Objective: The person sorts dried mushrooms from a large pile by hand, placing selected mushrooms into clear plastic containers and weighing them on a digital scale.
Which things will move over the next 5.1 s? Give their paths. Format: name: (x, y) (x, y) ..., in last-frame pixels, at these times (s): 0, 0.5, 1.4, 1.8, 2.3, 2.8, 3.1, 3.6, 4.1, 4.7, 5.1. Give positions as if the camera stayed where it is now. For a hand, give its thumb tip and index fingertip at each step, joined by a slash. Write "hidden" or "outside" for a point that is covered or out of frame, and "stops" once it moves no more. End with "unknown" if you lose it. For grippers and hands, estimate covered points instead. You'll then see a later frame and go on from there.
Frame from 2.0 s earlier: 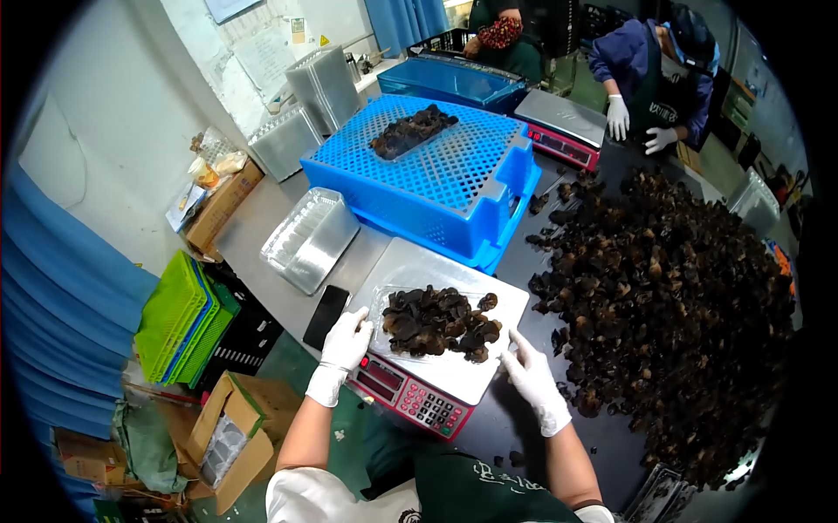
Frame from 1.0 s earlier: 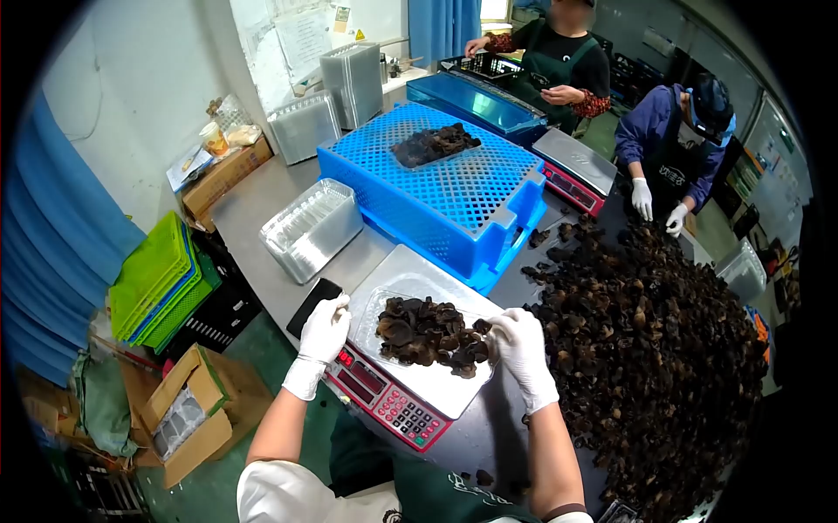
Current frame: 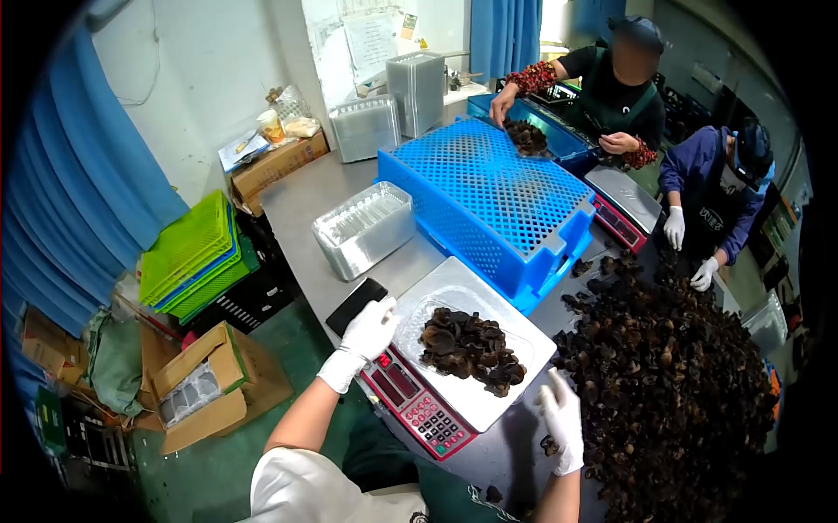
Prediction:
clear plastic tray filled with mushrooms: (467, 348) (508, 281) (510, 159) stops
empty clear plastic tray: hidden hidden (367, 220) (371, 225) (464, 335) (478, 343) stops
handful of dark dried mushrooms: hidden hidden hidden hidden (558, 449) (558, 449) (558, 449) (546, 457) (544, 467) (564, 475) (564, 475)
left hand: (395, 320)/(393, 307) (442, 267)/(445, 258) (385, 212)/(379, 204) (357, 221)/(356, 227) (416, 347)/(425, 343) (478, 497)/(491, 496) (539, 468)/(543, 469) (528, 470)/(534, 468) (519, 477)/(547, 456) (561, 430)/(582, 423) (522, 459)/(535, 450)
right hand: (543, 390)/(552, 371) (562, 311)/(563, 295) (585, 416)/(583, 407) (574, 477)/(572, 470) (522, 510)/(538, 497) (509, 498)/(511, 489) (590, 480)/(600, 474) (534, 490)/(535, 479) (550, 470)/(573, 453) (568, 463)/(570, 461) (554, 437)/(555, 437)

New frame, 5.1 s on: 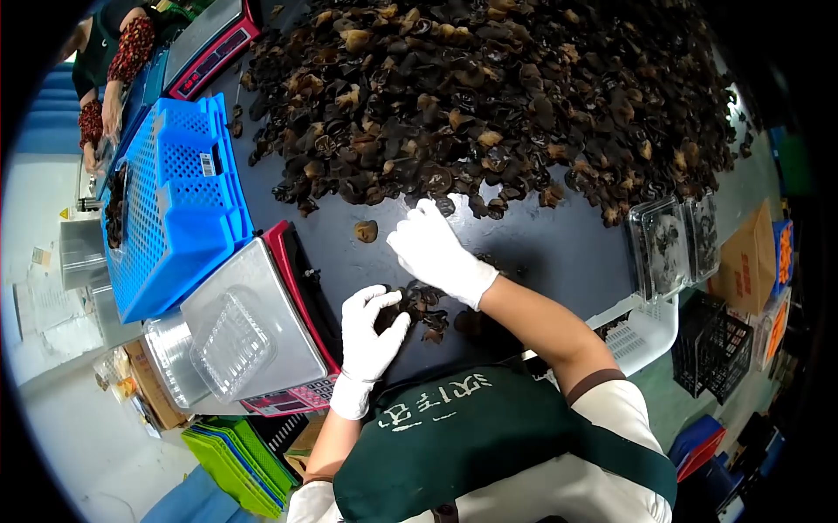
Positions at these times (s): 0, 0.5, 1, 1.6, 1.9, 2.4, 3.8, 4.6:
handful of dark dried mushrooms: (429, 307) (429, 307) (444, 306) (465, 285) (465, 285) (466, 286) (463, 289) (462, 273)
left hand: (402, 319)/(396, 300) (419, 296)/(418, 274) (378, 280)/(374, 275) (370, 248)/(361, 226) (406, 274)/(411, 274) (423, 314)/(418, 307) (356, 255)/(353, 234) (413, 267)/(424, 243)
right hand: (403, 251)/(403, 249) (557, 344)/(550, 338) (457, 300)/(454, 294) (530, 279)/(527, 262) (527, 318)/(533, 319) (504, 310)/(499, 292) (488, 319)/(476, 316) (462, 324)/(448, 318)

